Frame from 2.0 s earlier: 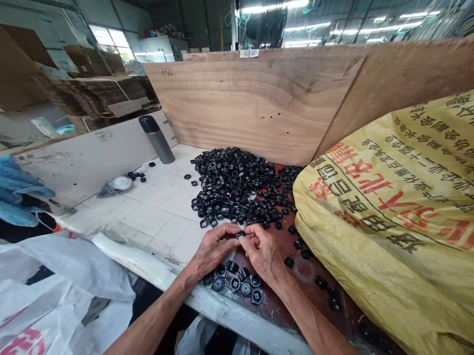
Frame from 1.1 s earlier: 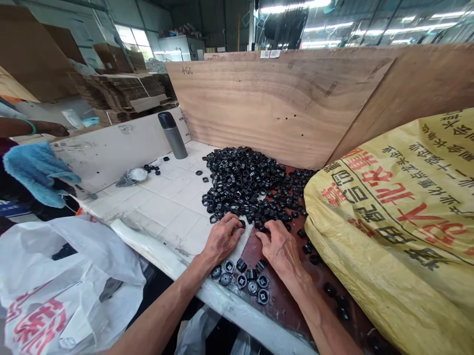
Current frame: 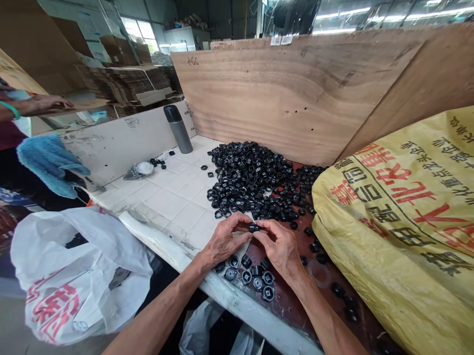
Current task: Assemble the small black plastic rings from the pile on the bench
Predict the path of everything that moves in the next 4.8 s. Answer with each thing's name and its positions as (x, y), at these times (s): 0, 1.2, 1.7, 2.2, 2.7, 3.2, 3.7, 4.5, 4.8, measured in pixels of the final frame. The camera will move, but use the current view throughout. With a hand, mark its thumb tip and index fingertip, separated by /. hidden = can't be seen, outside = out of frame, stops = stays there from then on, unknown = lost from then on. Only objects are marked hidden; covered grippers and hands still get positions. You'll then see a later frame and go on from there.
small black plastic ring: (252, 228) (255, 233) (253, 231) (251, 229) (251, 227) (250, 260) hidden hidden hidden
small black plastic ring: hidden hidden hidden hidden hidden hidden (311, 243) (262, 233) (259, 233)
left hand: (250, 234)/(251, 224) (254, 251)/(255, 229) unknown

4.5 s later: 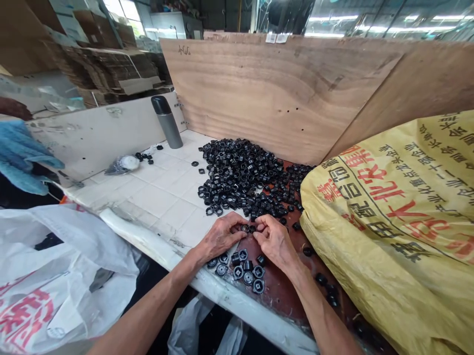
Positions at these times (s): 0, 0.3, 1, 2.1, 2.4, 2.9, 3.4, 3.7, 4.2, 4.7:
right hand: (257, 233)/(254, 224) (254, 233)/(251, 231) (251, 227)/(250, 223) (251, 230)/(248, 225) (254, 225)/(252, 237) (252, 229)/(250, 228) (250, 228)/(249, 220) (250, 227)/(253, 238) (250, 227)/(249, 229) (250, 223)/(252, 240)

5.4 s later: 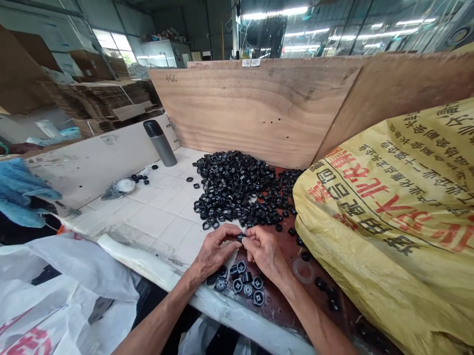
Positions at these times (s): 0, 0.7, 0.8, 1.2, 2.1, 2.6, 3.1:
small black plastic ring: (241, 237) (229, 257) (229, 257) hidden hidden hidden hidden
small black plastic ring: hidden hidden hidden (257, 232) (248, 242) (246, 236) (244, 233)
left hand: (240, 244)/(241, 236) (221, 229)/(211, 212) (230, 229)/(221, 211) (239, 242)/(235, 234) (239, 240)/(238, 230) (238, 242)/(238, 234) (239, 234)/(236, 236)
right hand: (244, 239)/(244, 241) (254, 238)/(251, 220) (255, 235)/(251, 221) (259, 235)/(258, 233) (252, 245)/(253, 246) (249, 241)/(245, 235) (247, 237)/(244, 231)

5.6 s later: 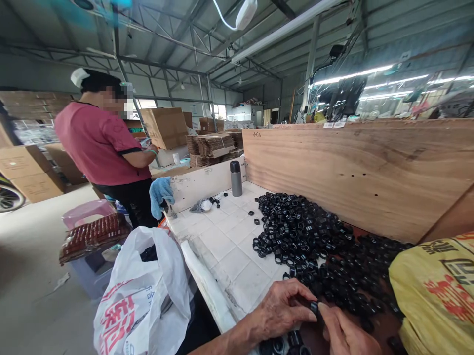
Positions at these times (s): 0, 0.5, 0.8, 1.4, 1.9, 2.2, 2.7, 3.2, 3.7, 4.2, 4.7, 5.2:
small black plastic ring: (314, 308) (314, 308) (314, 304) (317, 304) (315, 317) hidden hidden hidden hidden hidden hidden hidden
small black plastic ring: (317, 309) (317, 309) (317, 305) (320, 307) (319, 319) hidden hidden hidden hidden hidden hidden hidden
small black plastic ring: hidden hidden hidden hidden hidden (300, 293) (298, 296) (306, 314) (311, 311) (312, 302) (316, 305) (316, 304)
small black plastic ring: hidden hidden hidden hidden hidden hidden hidden hidden (350, 319) (326, 310) (321, 307) (320, 306)
left hand: (322, 322)/(316, 303) (321, 323)/(315, 302) (321, 320)/(313, 301) (320, 314)/(315, 300) (318, 324)/(318, 320) (307, 305)/(295, 309) (297, 300)/(298, 291) (303, 319)/(309, 312) (308, 319)/(316, 313) (316, 311)/(315, 298) (319, 314)/(314, 297) (320, 315)/(314, 299)

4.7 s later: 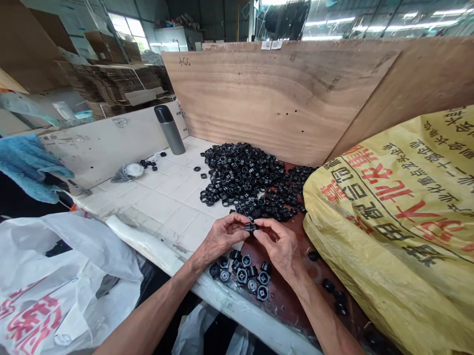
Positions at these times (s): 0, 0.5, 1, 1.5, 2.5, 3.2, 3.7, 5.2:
small black plastic ring: (250, 228) (250, 228) (251, 227) (250, 226) (250, 231) (242, 250) hidden hidden
left hand: (250, 233)/(249, 223) (252, 234)/(249, 224) (251, 234)/(250, 226) (250, 232)/(249, 224) (249, 234)/(250, 226) (243, 250)/(246, 249) (244, 311)/(251, 253) (239, 278)/(243, 258)
right hand: (258, 231)/(255, 224) (257, 231)/(252, 226) (255, 230)/(252, 223) (254, 231)/(256, 240) (254, 230)/(255, 235) (261, 238)/(270, 248) (246, 298)/(249, 248) (240, 283)/(240, 274)

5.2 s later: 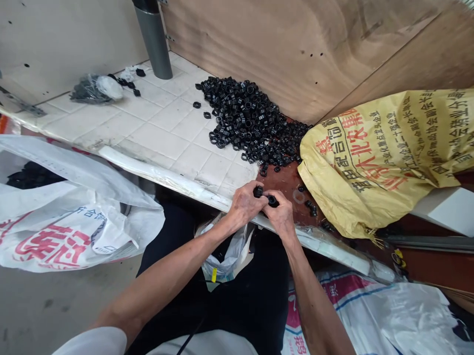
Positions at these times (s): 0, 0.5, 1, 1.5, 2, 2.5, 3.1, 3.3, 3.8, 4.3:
bunch of assembled black plastic rings: (264, 197) (229, 240) hidden hidden hidden hidden hidden hidden hidden hidden
small black plastic ring: hidden hidden hidden hidden hidden hidden hidden (275, 181) (269, 182) (256, 171)
left hand: (263, 198)/(265, 186) (227, 238)/(228, 228) (229, 232)/(229, 236) (246, 227)/(243, 231) (230, 141)/(215, 125) (250, 170)/(247, 142) (247, 179)/(246, 170) (249, 179)/(251, 171) (251, 180)/(255, 174) (252, 176)/(256, 167)
right hand: (264, 201)/(263, 196) (233, 246)/(228, 235) (260, 243)/(257, 235) (297, 206)/(313, 200) (270, 169)/(282, 157) (266, 170)/(272, 158) (274, 185)/(273, 175) (275, 184)/(271, 177) (272, 185)/(270, 182) (260, 174)/(256, 169)

